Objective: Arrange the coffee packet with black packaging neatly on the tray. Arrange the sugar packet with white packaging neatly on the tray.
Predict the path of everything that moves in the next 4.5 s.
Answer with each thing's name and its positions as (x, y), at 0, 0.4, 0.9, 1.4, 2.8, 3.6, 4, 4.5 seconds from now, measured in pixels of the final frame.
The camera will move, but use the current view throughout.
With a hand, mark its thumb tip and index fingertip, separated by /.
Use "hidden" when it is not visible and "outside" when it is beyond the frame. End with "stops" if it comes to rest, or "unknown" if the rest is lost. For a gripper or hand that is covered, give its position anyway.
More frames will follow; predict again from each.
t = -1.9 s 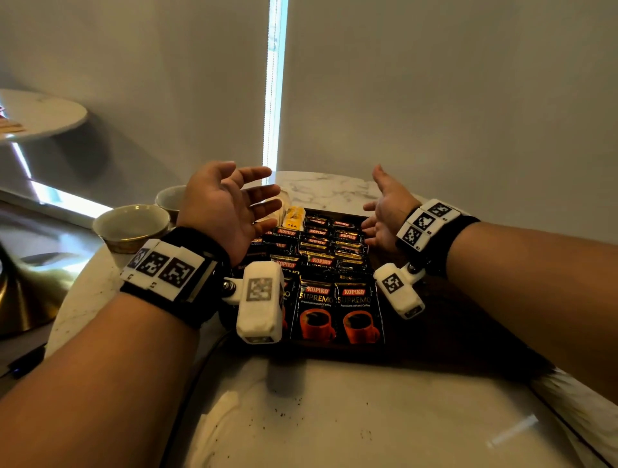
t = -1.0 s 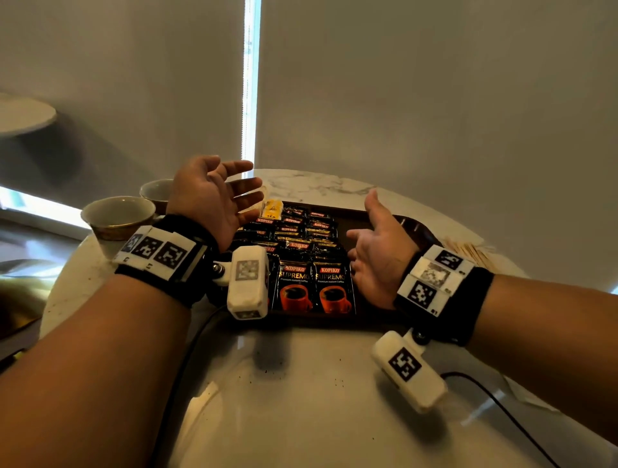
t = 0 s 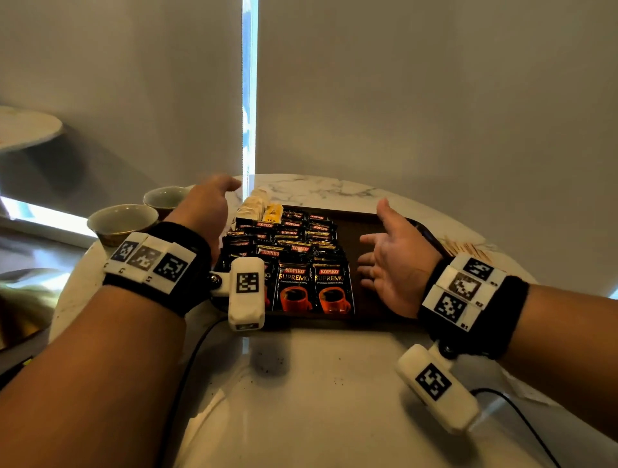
bunch of white sugar packets: hidden (527, 332) (527, 332) (519, 348) (478, 256) (391, 245) (390, 234) (383, 235)
left hand: (224, 198)/(246, 182) (285, 154)/(307, 153) (376, 193)/(388, 205) (372, 193)/(392, 214) (412, 229)/(414, 268) (408, 227)/(432, 222) (406, 207)/(430, 208) (407, 213)/(424, 212)
right hand: (371, 201)/(354, 239) (486, 261)/(475, 261) (551, 358)/(507, 320) (527, 390)/(493, 328) (491, 284)/(472, 256) (378, 270)/(360, 198) (379, 263)/(361, 210) (383, 262)/(365, 191)

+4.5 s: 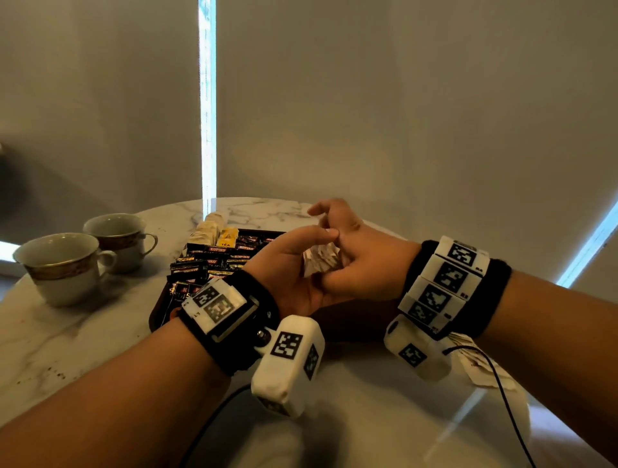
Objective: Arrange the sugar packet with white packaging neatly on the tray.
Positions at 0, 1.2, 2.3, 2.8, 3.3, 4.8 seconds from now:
dark brown serving tray: (266, 280) (296, 307) (294, 299) stops
bunch of white sugar packets: (322, 259) (266, 216) (249, 225) (251, 236) (241, 218) (242, 217)
white sugar packet: hidden hidden (295, 202) (275, 216) (312, 217) (289, 254)
left hand: (340, 238)/(359, 235) (263, 211)/(272, 196) (251, 220)/(257, 200) (266, 212)/(263, 212) (247, 198)/(249, 197) (248, 199)/(251, 197)
right hand: (321, 284)/(305, 218) (342, 364)/(321, 364) (291, 206)/(290, 195) (278, 212)/(273, 205) (317, 224)/(312, 217) (304, 245)/(296, 252)

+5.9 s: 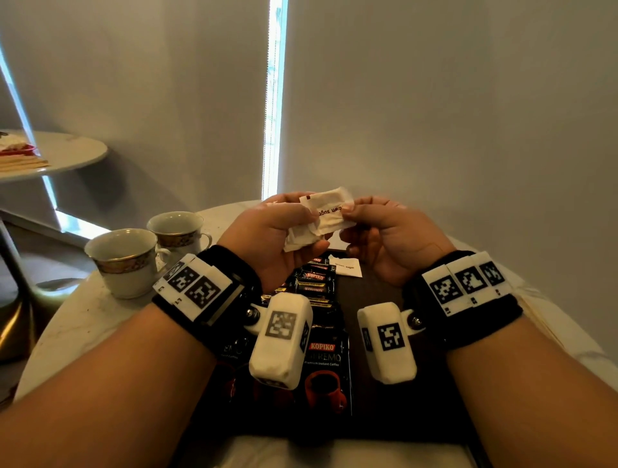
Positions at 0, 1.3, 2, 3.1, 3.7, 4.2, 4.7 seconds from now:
bunch of white sugar packets: (301, 234) (298, 235) (301, 238) (305, 236) (303, 241) (304, 243) (308, 253)
white sugar packet: (329, 209) (381, 241) (376, 263) (377, 265) (370, 272) stops
white sugar packet: hidden hidden hidden hidden (331, 210) (337, 208) (350, 233)
left hand: (314, 217)/(315, 201) (311, 210)/(315, 206) (314, 211)/(319, 206) (304, 225)/(320, 209) (318, 220)/(320, 208) (316, 224)/(321, 211) (335, 221)/(335, 226)
right hand: (342, 210)/(344, 209) (385, 248)/(384, 243) (392, 269)/(383, 267) (391, 258)/(389, 262) (345, 217)/(344, 221) (358, 201)/(352, 205) (341, 205)/(336, 200)

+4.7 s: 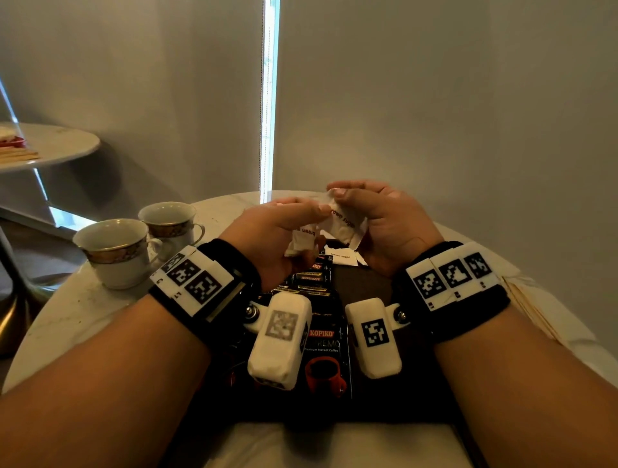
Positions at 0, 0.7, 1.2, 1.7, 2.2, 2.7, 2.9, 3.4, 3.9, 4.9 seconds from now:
bunch of white sugar packets: (301, 241) (291, 227) (290, 225) (291, 226) (290, 227) (290, 225) (295, 226) (301, 229) (298, 232) (302, 237)
white sugar packet: (344, 221) (366, 211) (354, 252) (347, 255) (347, 257) (344, 257) stops
white sugar packet: hidden hidden hidden hidden hidden hidden hidden (314, 204) (322, 201) (339, 209)
left hand: (328, 209)/(329, 214) (308, 196)/(306, 201) (308, 196)/(307, 199) (308, 195)/(307, 199) (308, 197)/(308, 201) (308, 197)/(308, 201) (295, 213)/(315, 200) (311, 211)/(319, 204) (318, 204)/(315, 196) (324, 209)/(326, 206)
right hand: (335, 193)/(329, 188) (370, 216)/(364, 210) (368, 263)/(357, 257) (364, 265)/(352, 253) (364, 265)/(355, 253) (360, 260)/(354, 260) (361, 253)/(357, 254) (352, 186)/(343, 209) (331, 205)/(333, 209) (336, 193)/(330, 187)

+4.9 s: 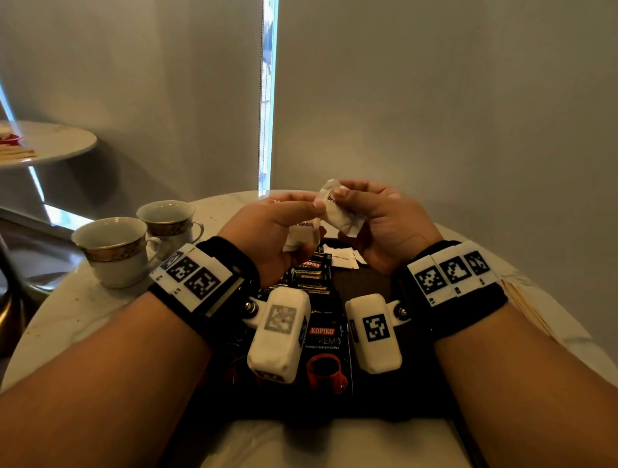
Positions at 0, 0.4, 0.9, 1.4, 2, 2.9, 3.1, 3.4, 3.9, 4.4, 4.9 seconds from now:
bunch of white sugar packets: (302, 235) (296, 228) (292, 224) (290, 222) (291, 222) (290, 223) (291, 224) (293, 223) (294, 229) (294, 233) (300, 236)
white sugar packet: (340, 207) (329, 197) (348, 189) (383, 246) (375, 257) (373, 261) (373, 260) (369, 263) stops
white sugar packet: hidden hidden hidden hidden hidden hidden hidden hidden (314, 206) (323, 198) (343, 218)
left hand: (324, 207)/(326, 204) (310, 197)/(313, 198) (305, 193)/(305, 198) (303, 191)/(301, 196) (304, 194)/(302, 198) (303, 198)/(306, 199) (296, 205)/(307, 197) (291, 209)/(308, 199) (308, 215)/(313, 203) (313, 204)/(313, 204) (324, 204)/(326, 208)
right hand: (336, 191)/(330, 185) (340, 194)/(338, 194) (361, 191)/(357, 189) (395, 255)/(388, 252) (394, 259)/(379, 255) (391, 255)/(382, 257) (392, 255)/(385, 252) (394, 251)/(391, 249) (374, 189)/(366, 201) (338, 208)/(339, 207) (343, 196)/(340, 194)

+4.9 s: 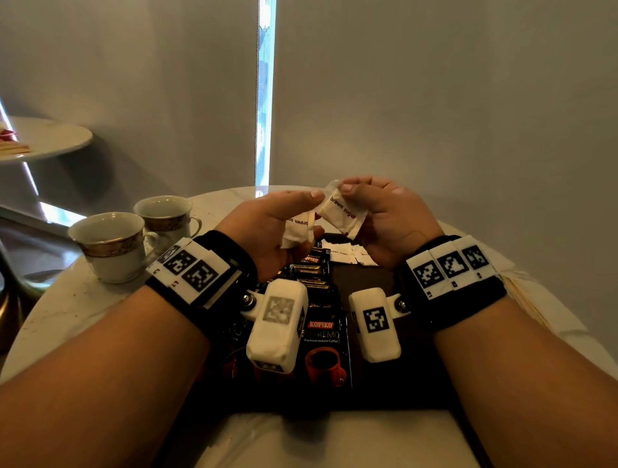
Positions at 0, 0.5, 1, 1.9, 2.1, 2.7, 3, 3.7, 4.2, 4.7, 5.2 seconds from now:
bunch of white sugar packets: (298, 230) (291, 221) (288, 218) (289, 219) (288, 218) (289, 219) (290, 219) (295, 229) (295, 227) (298, 233) (296, 226)
white sugar packet: (341, 211) (325, 195) (358, 204) (345, 252) (344, 252) (343, 253) (343, 253) (343, 258) stops
white sugar packet: hidden hidden hidden hidden hidden hidden hidden (314, 196) (335, 199) (333, 216) (332, 202)
left hand: (322, 197)/(324, 202) (304, 195)/(308, 193) (301, 189)/(304, 194) (302, 191)/(306, 197) (304, 191)/(306, 198) (303, 191)/(307, 200) (296, 198)/(307, 196) (312, 209)/(311, 200) (312, 190)/(311, 202) (317, 208)/(318, 206) (308, 199)/(311, 199)
right hand: (342, 190)/(338, 188) (337, 197)/(334, 196) (371, 213)/(367, 207) (364, 257)/(353, 249) (364, 260)/(350, 250) (362, 258)/(355, 253) (363, 257)/(356, 251) (346, 191)/(338, 211) (349, 196)/(346, 197) (333, 198)/(328, 196) (344, 196)/(342, 194)

